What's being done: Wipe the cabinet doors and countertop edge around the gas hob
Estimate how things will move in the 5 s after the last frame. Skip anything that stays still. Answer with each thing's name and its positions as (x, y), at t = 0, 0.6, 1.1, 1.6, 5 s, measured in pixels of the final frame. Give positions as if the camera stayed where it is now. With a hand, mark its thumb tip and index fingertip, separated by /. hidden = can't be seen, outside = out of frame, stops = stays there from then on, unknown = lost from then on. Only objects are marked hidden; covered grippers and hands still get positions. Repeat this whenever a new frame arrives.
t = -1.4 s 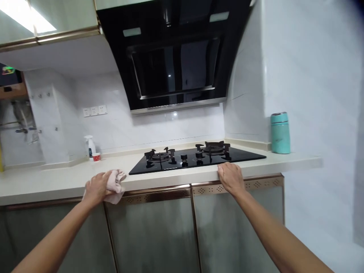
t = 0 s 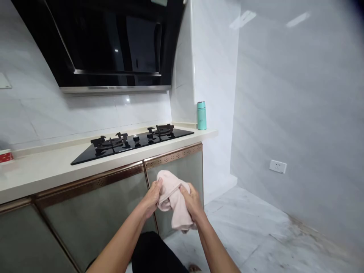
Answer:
pale pink cleaning cloth: (173, 199) (178, 220) (180, 213) (186, 187) hidden
right hand: (181, 185)/(180, 187) (190, 203)/(186, 198) (206, 203)/(207, 207) (214, 171)/(213, 170) unknown

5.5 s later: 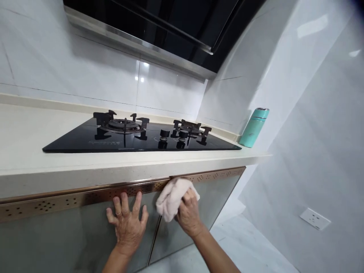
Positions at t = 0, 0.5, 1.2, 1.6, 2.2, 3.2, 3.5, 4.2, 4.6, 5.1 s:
pale pink cleaning cloth: (173, 196) (179, 194) (188, 190) (141, 197) (139, 204) (80, 218) (138, 221) (113, 243) (101, 243) (137, 201)
left hand: (141, 207)/(140, 192) (142, 205)/(137, 192) (126, 221)/(121, 210) (153, 250)/(153, 236) (159, 209)/(161, 193) (94, 213)/(73, 203) (145, 233)/(150, 221) (124, 246)/(122, 227) (97, 248)/(92, 230) (148, 200)/(148, 186)

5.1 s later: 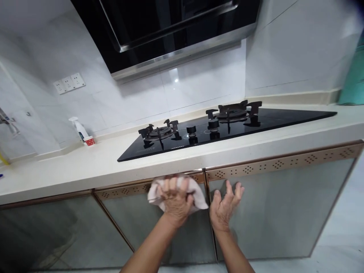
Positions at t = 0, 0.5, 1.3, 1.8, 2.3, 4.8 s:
pale pink cleaning cloth: (178, 191) (183, 194) (185, 196) (197, 185) (194, 183) hidden
left hand: (188, 191)/(185, 179) (186, 198)/(186, 183) (192, 202)/(187, 188) (190, 191)/(191, 177) (190, 200)/(177, 189) (193, 195)/(186, 183)
right hand: (217, 192)/(227, 181) (224, 194)/(235, 185) (219, 192)/(231, 183) (193, 198)/(191, 186) (185, 190)/(188, 178) unknown

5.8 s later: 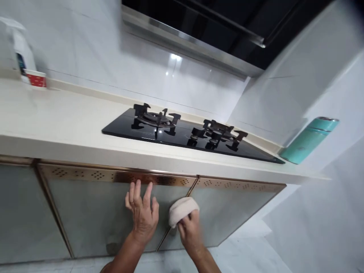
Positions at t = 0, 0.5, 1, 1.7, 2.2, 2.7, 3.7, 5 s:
pale pink cleaning cloth: (183, 210) (149, 194) (151, 189) (155, 180) (218, 188) (118, 180) (159, 205) (147, 199)
left hand: (152, 197)/(151, 183) (128, 200)/(125, 183) (141, 198)/(138, 183) (125, 204)/(114, 189) (143, 206)/(137, 192) (112, 198)/(101, 192) (162, 225)/(165, 217) (154, 210)/(154, 206)
right hand: (183, 215)/(179, 211) (141, 209)/(135, 206) unknown

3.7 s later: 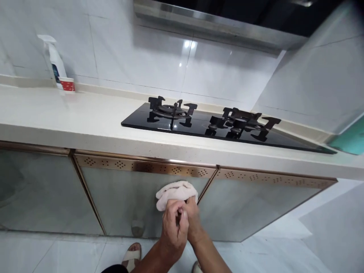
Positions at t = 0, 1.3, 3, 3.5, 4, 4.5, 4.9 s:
pale pink cleaning cloth: (176, 193) (165, 189) (104, 200) (131, 197) (164, 194) (180, 210) (139, 208)
left hand: (180, 212)/(183, 205) (172, 199)/(171, 195) (103, 193)/(89, 190) unknown

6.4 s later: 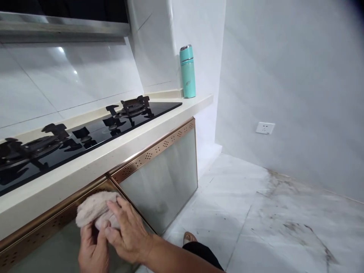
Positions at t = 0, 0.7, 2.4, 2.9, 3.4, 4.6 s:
pale pink cleaning cloth: (98, 209) (136, 179) (150, 183) (175, 199) (194, 147) (134, 182)
right hand: (104, 238)/(109, 205) (141, 186)/(143, 168) (147, 195)/(148, 186) (175, 197)/(177, 195) (195, 143)/(197, 140) (139, 178)/(136, 170)

